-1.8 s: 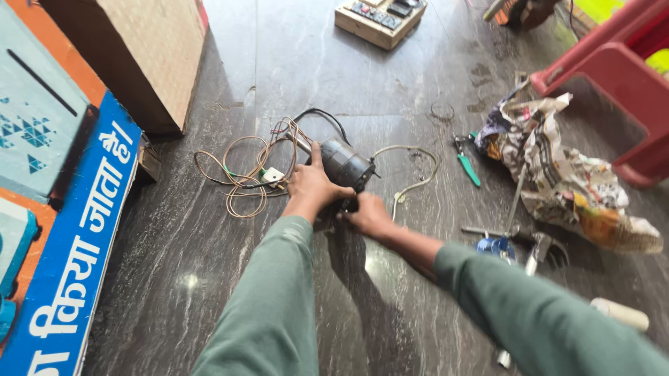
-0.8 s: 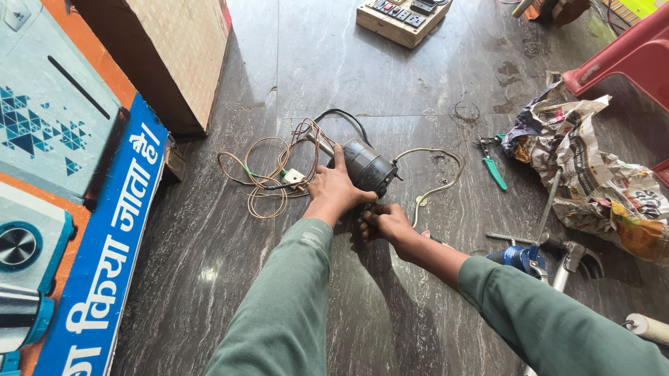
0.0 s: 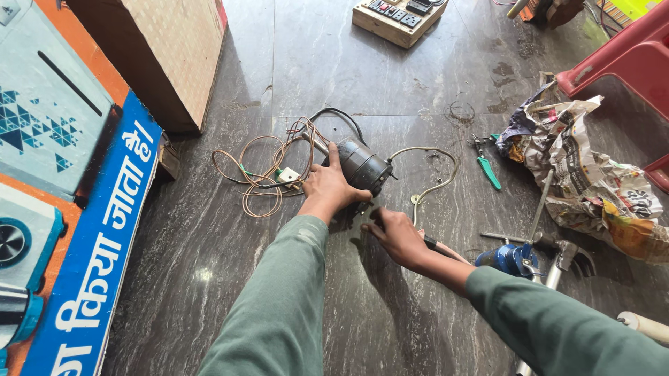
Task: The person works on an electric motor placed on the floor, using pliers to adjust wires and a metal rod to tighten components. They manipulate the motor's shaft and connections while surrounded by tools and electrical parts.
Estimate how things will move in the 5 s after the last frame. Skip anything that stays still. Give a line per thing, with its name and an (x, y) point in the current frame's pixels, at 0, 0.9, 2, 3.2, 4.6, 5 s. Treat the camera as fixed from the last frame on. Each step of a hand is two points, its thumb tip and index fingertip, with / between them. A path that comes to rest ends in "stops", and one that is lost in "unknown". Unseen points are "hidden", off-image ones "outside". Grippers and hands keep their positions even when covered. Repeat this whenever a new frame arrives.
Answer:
black electric motor: (360, 169) (362, 169) (358, 170) (366, 149) stops
pink-handled pliers: (430, 243) hidden (422, 239) (440, 152) (453, 144) (428, 176)
left hand: (369, 199)/(326, 142) (371, 199)/(328, 141) (366, 200)/(325, 144) (386, 177)/(354, 124) (392, 174)/(361, 121) (387, 179)/(363, 121)
right hand: (364, 224)/(378, 221) (359, 209)/(358, 212) (419, 255)/(423, 246) (428, 158)/(434, 148) (442, 158)/(460, 150) (422, 193)/(421, 178)

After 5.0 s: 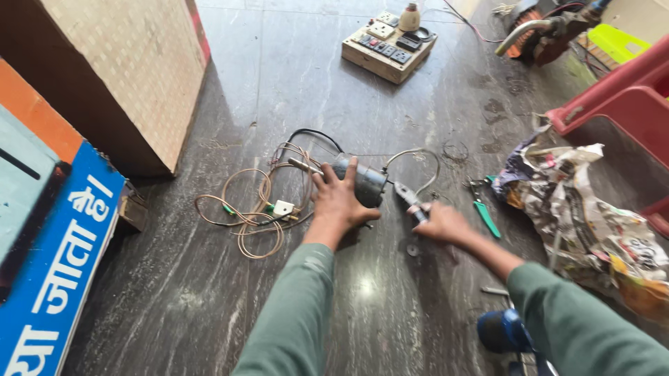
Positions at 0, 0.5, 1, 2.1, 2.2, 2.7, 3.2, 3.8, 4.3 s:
black electric motor: (360, 182) (348, 205) (344, 206) (347, 204) stops
pink-handled pliers: (420, 214) (415, 306) (402, 287) (406, 284) (406, 283) (399, 309) (409, 291) (404, 285) (405, 304)
left hand: (378, 217)/(353, 156) (357, 244)/(345, 177) (358, 240)/(306, 182) stops
right hand: (414, 229)/(413, 212) (419, 324)/(405, 306) (415, 306)/(397, 282) (428, 309)/(410, 276) (426, 307)/(410, 275) (420, 325)/(388, 303) (435, 312)/(415, 289) (428, 314)/(412, 283) (425, 333)/(397, 313)

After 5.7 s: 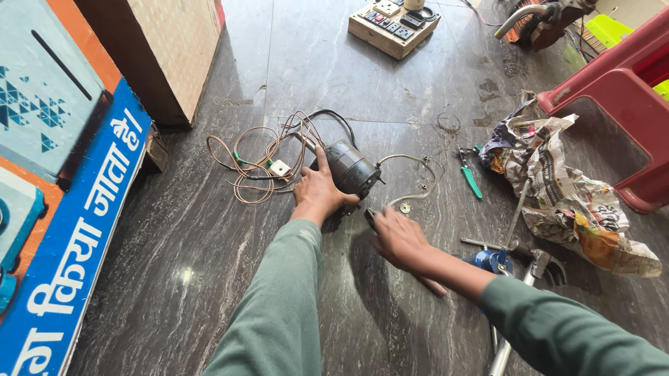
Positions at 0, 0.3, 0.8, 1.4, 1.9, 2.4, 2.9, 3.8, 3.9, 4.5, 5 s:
black electric motor: (350, 170) (352, 172) (352, 172) (352, 173) (352, 174) (349, 174) (351, 174) (306, 201) (301, 207) (312, 203) (303, 214)
left hand: (357, 202)/(312, 144) (358, 205)/(313, 146) (358, 205)/(315, 148) (358, 207)/(315, 148) (358, 207)/(315, 147) (355, 207)/(312, 147) (356, 207)/(313, 147) (315, 247)/(264, 198) (310, 255)/(252, 202) (317, 182)/(295, 162) (308, 221)/(270, 179)
right hand: (376, 241)/(378, 221) (346, 218)/(348, 213) (347, 213)/(345, 219) (349, 214)/(343, 223) (349, 206)/(340, 219) (347, 211)/(343, 219) (347, 212)/(340, 224) (412, 209)/(407, 202) (417, 206)/(413, 207) (409, 204)/(412, 206) (344, 224)/(342, 222)

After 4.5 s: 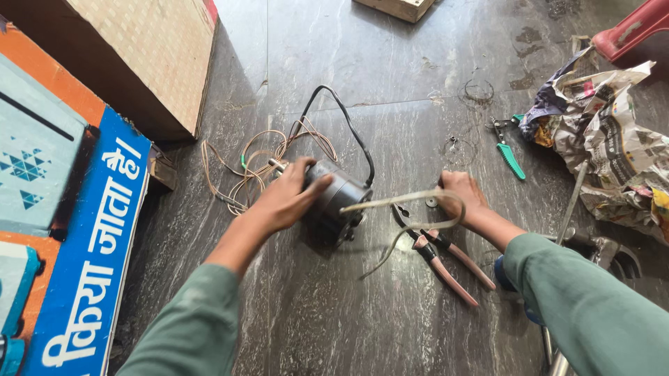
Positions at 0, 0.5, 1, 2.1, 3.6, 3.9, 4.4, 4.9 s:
black electric motor: (331, 201) (325, 211) (326, 224) (325, 220) (330, 225) stops
left hand: (333, 179)/(311, 157) (329, 219)/(287, 177) (339, 205)/(305, 190) (336, 214)/(308, 181) (364, 228)/(308, 171) (363, 228)/(310, 172) stops
right hand: (440, 186)/(445, 187) (371, 214)/(368, 212) (374, 209)/(368, 206) (375, 208)/(371, 207) (373, 212)/(377, 201) (374, 211)/(379, 201) stops

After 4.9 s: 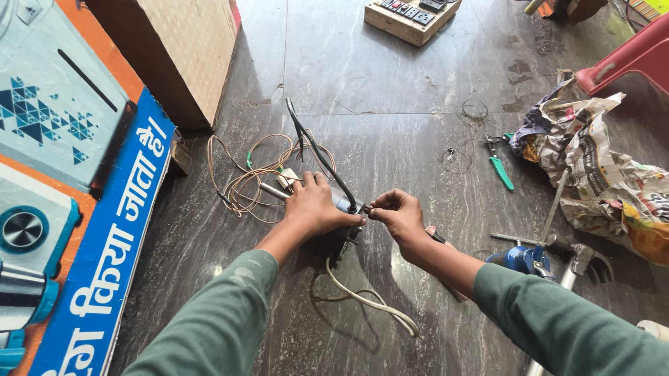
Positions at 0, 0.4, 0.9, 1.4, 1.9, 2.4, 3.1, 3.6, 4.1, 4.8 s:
right hand: (372, 212)/(377, 203) (375, 211)/(380, 206) (372, 212)/(372, 202) (374, 205)/(370, 208) (372, 211)/(371, 211) (372, 210)/(372, 206) (374, 198)/(371, 216) (374, 206)/(368, 209) (382, 219)/(376, 209) (383, 198)/(374, 215)

